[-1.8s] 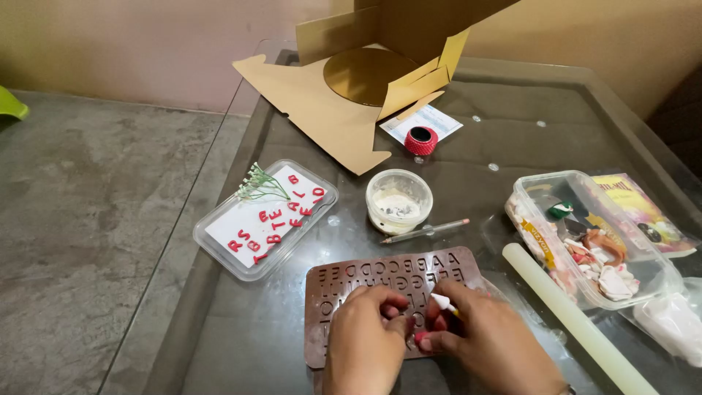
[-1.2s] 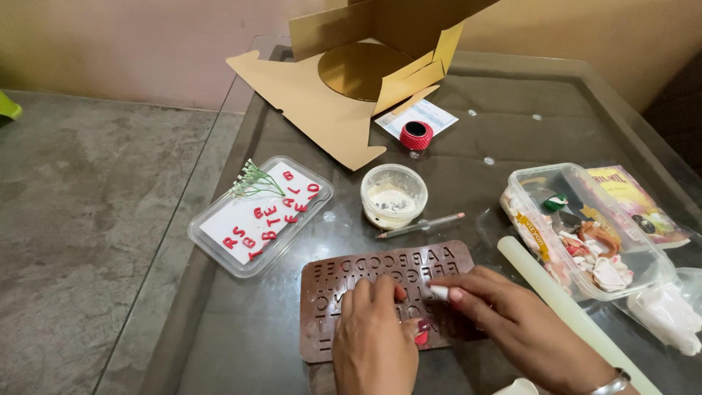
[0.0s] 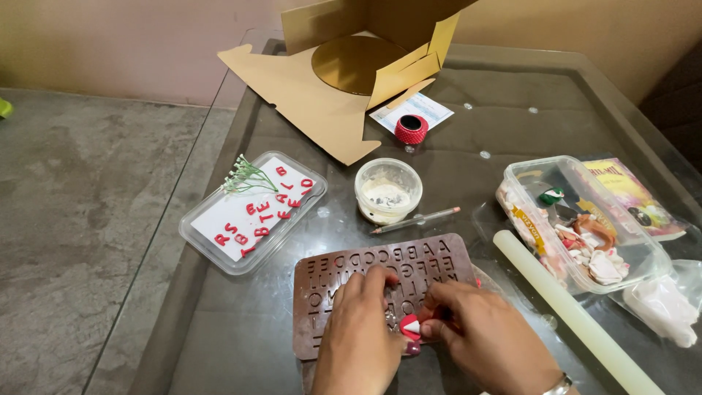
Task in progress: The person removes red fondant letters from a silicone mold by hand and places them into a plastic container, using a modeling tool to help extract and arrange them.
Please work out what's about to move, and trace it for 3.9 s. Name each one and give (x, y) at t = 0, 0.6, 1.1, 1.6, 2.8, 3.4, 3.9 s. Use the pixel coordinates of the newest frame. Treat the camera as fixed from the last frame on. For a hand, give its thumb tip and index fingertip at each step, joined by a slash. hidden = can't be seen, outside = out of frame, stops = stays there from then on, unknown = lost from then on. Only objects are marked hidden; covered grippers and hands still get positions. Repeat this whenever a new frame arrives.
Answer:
yellow modeling tool with white tips: (448, 325) (447, 322) (453, 325) (453, 325) (466, 329) (455, 314) (468, 309)
small red fondant scrap: (409, 326) (409, 325) (411, 325) (412, 325) (423, 344) (411, 309) (404, 293)
left hand: (401, 339)/(392, 278) (396, 337)/(394, 279) (393, 339)/(394, 279) (395, 340)/(394, 280) (389, 344)/(396, 279) (394, 342)/(394, 278) (386, 327)/(392, 281)
right hand: (420, 328)/(434, 308) (419, 327)/(430, 304) (421, 331)/(428, 299) (425, 331)/(438, 317) (448, 343)/(445, 333) (427, 320)/(437, 299) (438, 319)/(423, 291)

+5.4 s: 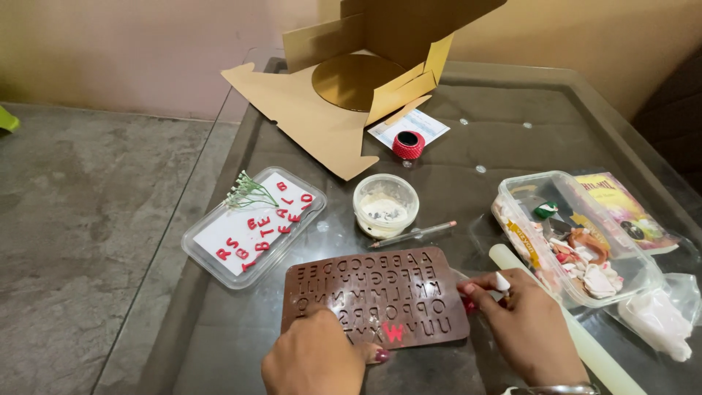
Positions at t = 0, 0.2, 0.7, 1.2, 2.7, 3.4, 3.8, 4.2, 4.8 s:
brown silicone alphabet mold: (375, 300) (370, 298) (364, 291) (366, 276) (357, 266) (359, 277) stops
yellow modeling tool with white tips: (509, 293) (467, 306) (441, 326) (432, 322) hidden hidden hidden hidden hidden
red fondant letter W: (393, 332) (389, 330) (387, 321) (372, 296) (362, 288) (372, 295) (379, 298) (375, 302) (374, 304)
left hand: (377, 351)/(312, 327) (368, 330)/(320, 310) (377, 303)/(353, 322) (355, 282)/(369, 309) (344, 287)/(342, 284) (349, 289)/(337, 263) (351, 289)/(342, 268) (347, 297)/(340, 270) (347, 298)/(339, 274)
right hand: (468, 285)/(477, 286) (430, 318)/(433, 294) (413, 337)/(418, 323) (401, 325)/(402, 306) (361, 308)/(365, 271) (368, 304)/(370, 287) (391, 289)/(373, 283) (385, 293)/(372, 285) (380, 307)/(371, 289)

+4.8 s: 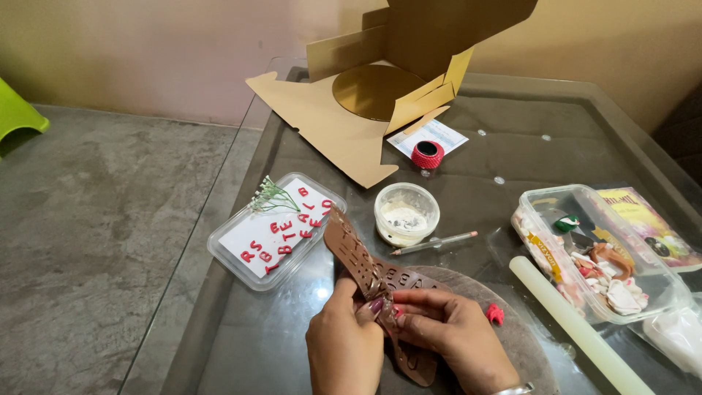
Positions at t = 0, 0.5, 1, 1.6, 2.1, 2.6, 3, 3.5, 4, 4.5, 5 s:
brown silicone alphabet mold: (383, 290) (380, 292) (371, 291) (364, 292) stops
yellow modeling tool with white tips: hidden hidden hidden hidden (442, 312) (447, 345) (445, 335) (449, 350) stops
red fondant letter W: (397, 313) (395, 313) (393, 313) (393, 299) (392, 311) (402, 324) (405, 324) (460, 295) (476, 293) stops
left hand: (371, 306)/(363, 281) (363, 304)/(357, 291) (353, 303)/(346, 289) (360, 270)/(375, 272) (364, 284)/(392, 292) (373, 279)/(398, 293) (378, 265)/(402, 284) (377, 263)/(398, 282) (391, 263)/(399, 283) stops
right hand: (404, 317)/(394, 298) (408, 311)/(396, 297) (406, 305)/(399, 297) (418, 297)/(402, 283) (413, 314)/(408, 277) (413, 346)/(398, 300) (415, 335)/(407, 311) (467, 291)/(469, 284) (481, 290)/(482, 289) (479, 293)/(480, 296) (487, 289)/(484, 288)

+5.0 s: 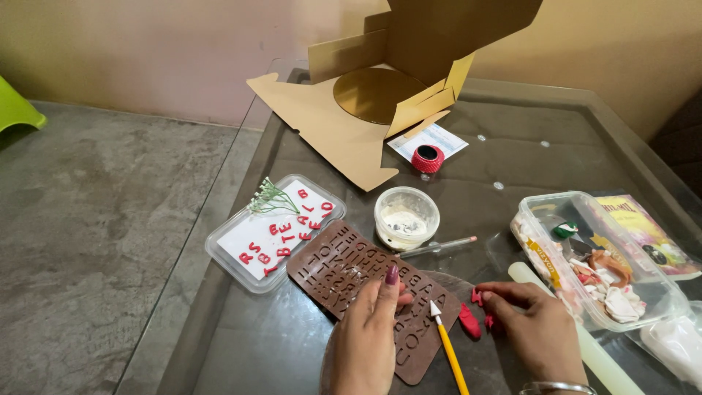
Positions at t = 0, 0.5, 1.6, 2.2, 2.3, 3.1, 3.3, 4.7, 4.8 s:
brown silicone alphabet mold: (372, 297) (372, 297) (366, 297) (375, 326) (375, 326) (370, 313) (372, 313) (369, 323) (369, 323)
yellow modeling tool with white tips: (451, 353) (451, 353) (478, 304) (495, 327) (495, 326) (496, 325) (500, 324) (456, 281) (451, 263)
oblong red fondant lump: (469, 320) (469, 320) (466, 317) (458, 304) (458, 303) (457, 312) (470, 310) (423, 321) (423, 321)
left hand: (391, 266)/(398, 287) (389, 268)/(398, 293) (375, 316)/(358, 289) (383, 323)/(351, 303) (387, 331)/(359, 306) (394, 380)/(366, 323) (394, 385)/(368, 322) (358, 267)/(368, 273) (351, 268)/(363, 272)
right hand: (487, 293)/(484, 292) (492, 296)/(483, 284) (464, 329)/(481, 299) (475, 297)/(456, 302) (473, 299)/(453, 305) (468, 297)/(453, 304) (474, 284)/(457, 304) (428, 290)/(437, 277) (433, 272)/(445, 261)

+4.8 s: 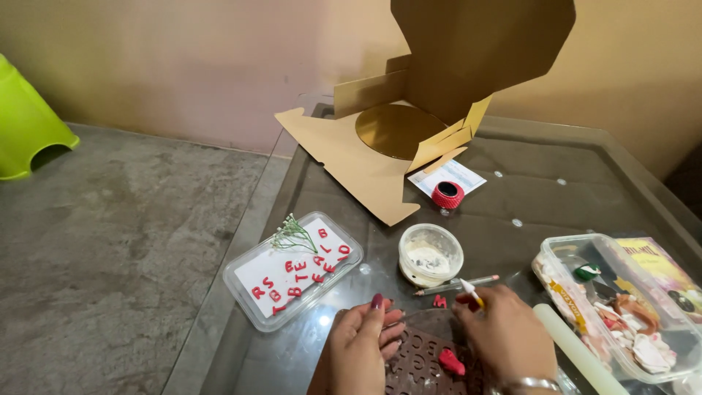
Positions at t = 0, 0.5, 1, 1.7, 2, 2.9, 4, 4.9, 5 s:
yellow modeling tool with white tips: (479, 303) (459, 278) (462, 277) (462, 277) (461, 277) (465, 321) (497, 319) (498, 353) (495, 360)
red fondant letter W: (440, 302) hidden hidden hidden hidden hidden (487, 328) (436, 355) (441, 359)
left hand: (376, 302)/(386, 306) (379, 298)/(385, 307) (383, 296)/(392, 309) (382, 300)/(393, 310) (384, 300)/(393, 311) (402, 314)/(411, 327) (406, 316)/(411, 326) (418, 339)/(434, 331) (424, 344)/(437, 331)
right hand: (458, 310)/(470, 298) (433, 298)/(458, 300) (432, 302)/(457, 293) (434, 303)/(459, 296) (436, 304)/(454, 299) (457, 334)/(459, 306) (495, 345)/(495, 305) (451, 364)/(458, 324) (461, 365)/(451, 315)

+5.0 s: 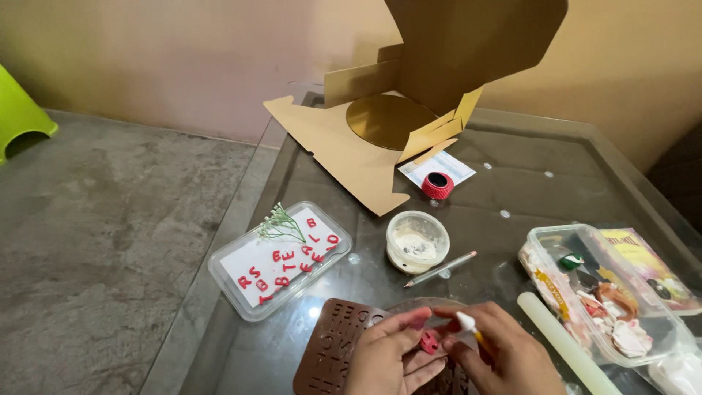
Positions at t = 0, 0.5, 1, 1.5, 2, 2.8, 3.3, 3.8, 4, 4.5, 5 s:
yellow modeling tool with white tips: (482, 342) (485, 358) (495, 363) (498, 360) (498, 358) (497, 358) (480, 347) (494, 342) (491, 345) (494, 341) (494, 323)
red fondant letter W: (429, 342) (441, 359) (443, 354) (446, 350) (445, 354) (442, 346) (436, 329) (449, 325) (448, 331) (448, 330) (455, 320)
left hand: (413, 329)/(426, 316) (425, 338)/(435, 328) (431, 344)/(440, 330) (431, 337)/(438, 328) (431, 343)/(438, 327) (424, 328)/(428, 318) (423, 319)/(419, 307) (432, 317)/(432, 307) (434, 321)/(429, 305) (430, 320)/(426, 304) (418, 312)/(415, 303)
right hand: (448, 347)/(439, 300) (458, 365)/(465, 325) (455, 369)/(450, 338) (457, 363)/(452, 328) (455, 362)/(452, 336) (458, 363)/(453, 340) (448, 343)/(447, 325) (466, 331)/(460, 318) (463, 338)/(454, 323) (467, 332)/(458, 321) (460, 319)/(475, 313)

